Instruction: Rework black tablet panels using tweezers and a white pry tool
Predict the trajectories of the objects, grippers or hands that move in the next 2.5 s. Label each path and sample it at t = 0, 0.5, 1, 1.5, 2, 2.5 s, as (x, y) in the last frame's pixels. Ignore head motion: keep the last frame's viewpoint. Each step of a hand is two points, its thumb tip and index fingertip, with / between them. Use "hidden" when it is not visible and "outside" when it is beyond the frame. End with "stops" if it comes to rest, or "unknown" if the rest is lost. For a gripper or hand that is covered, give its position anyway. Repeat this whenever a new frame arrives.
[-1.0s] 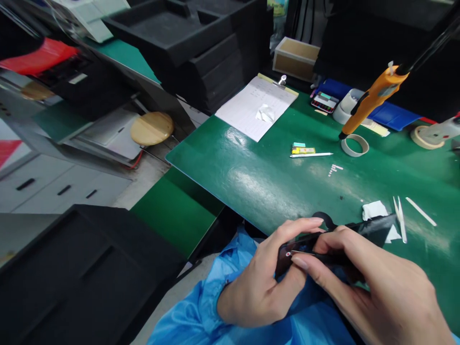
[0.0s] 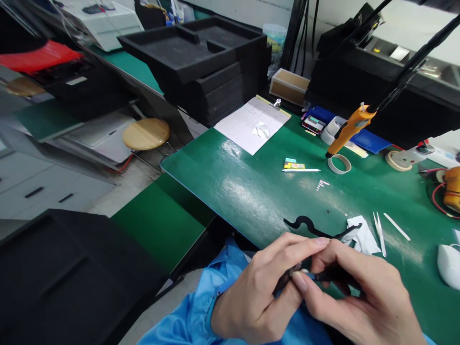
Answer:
black glossy tablet panel: (316, 266) (315, 262) (319, 251) (317, 253) (314, 254) (296, 264)
thin black stick with white tip: (320, 277) (325, 274) (325, 260) (326, 265) (330, 261) (353, 189)
left hand: (309, 281)/(336, 240) (307, 273)/(333, 238) (302, 260)/(327, 231) (305, 266)/(338, 232) (307, 263)/(330, 230) (259, 198)/(271, 201)
right hand: (296, 266)/(317, 284) (301, 261)/(326, 282) (303, 257)/(313, 265) (301, 258)/(322, 275) (305, 251)/(331, 270) (332, 176)/(342, 186)

